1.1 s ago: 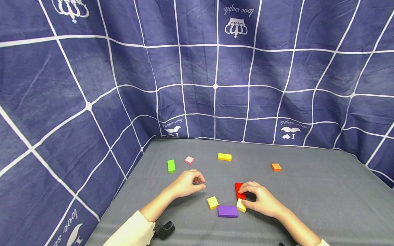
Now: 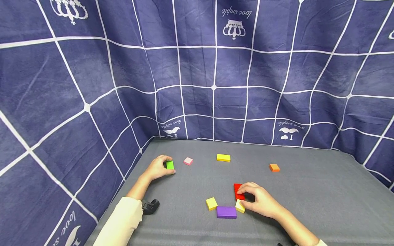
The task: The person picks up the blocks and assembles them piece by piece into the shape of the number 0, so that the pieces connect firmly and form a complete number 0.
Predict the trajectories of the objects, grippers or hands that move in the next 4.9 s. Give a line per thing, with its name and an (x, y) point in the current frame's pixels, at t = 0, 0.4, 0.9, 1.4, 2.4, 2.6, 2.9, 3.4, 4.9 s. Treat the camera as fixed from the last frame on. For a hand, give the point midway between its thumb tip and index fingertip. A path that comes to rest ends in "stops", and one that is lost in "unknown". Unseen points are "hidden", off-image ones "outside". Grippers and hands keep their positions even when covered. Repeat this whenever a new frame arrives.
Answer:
green rectangular block: (171, 166) (170, 166) (171, 167) (180, 168) (195, 172) (199, 174) (204, 179) (209, 183) (210, 188)
left hand: (170, 168) (169, 168) (169, 169) (179, 171) (195, 175) (199, 177) (205, 182) (210, 186) (211, 190)

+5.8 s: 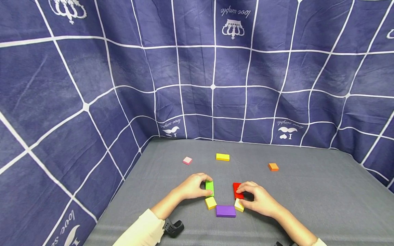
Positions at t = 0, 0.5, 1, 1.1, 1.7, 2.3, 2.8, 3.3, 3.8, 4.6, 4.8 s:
left hand: (210, 190) (210, 191) (211, 192) (211, 195) (210, 199) stops
right hand: (237, 200) (237, 200) (237, 200) (237, 200) (237, 200) (238, 199) (248, 186) (261, 171) (271, 165) stops

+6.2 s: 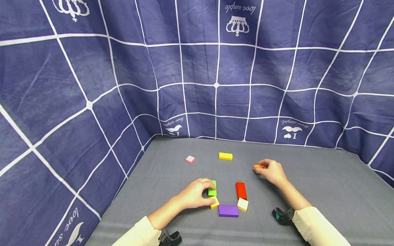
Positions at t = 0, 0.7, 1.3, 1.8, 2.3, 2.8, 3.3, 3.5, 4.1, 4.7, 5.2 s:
small orange block: (259, 167) (246, 171) (238, 174) (237, 177) stops
right hand: (257, 169) (245, 172) (237, 176) (234, 179) (234, 179) (240, 179) (239, 184) stops

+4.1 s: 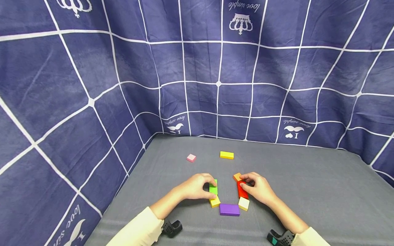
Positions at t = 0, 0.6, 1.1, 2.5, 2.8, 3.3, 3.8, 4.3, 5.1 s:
small pink block: (191, 158) (191, 158) (193, 158) (209, 168) (213, 171) (217, 175) stops
left hand: (214, 194) (197, 162) (190, 159) (207, 171) (212, 173) (215, 176) (214, 177) (213, 176) (213, 183)

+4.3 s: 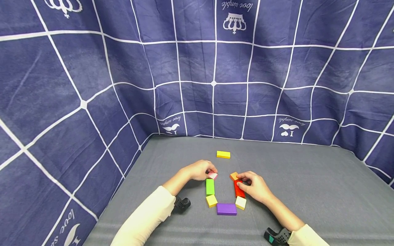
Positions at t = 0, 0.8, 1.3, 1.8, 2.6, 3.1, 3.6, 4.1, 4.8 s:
long yellow rectangular block: (223, 154) (223, 154) (223, 154) (223, 154) (223, 154) (222, 154) (221, 155) (221, 158) (222, 167)
right hand: (237, 183) (237, 182) (237, 182) (235, 167) (223, 154) (221, 156) (221, 157) (220, 159) (221, 169)

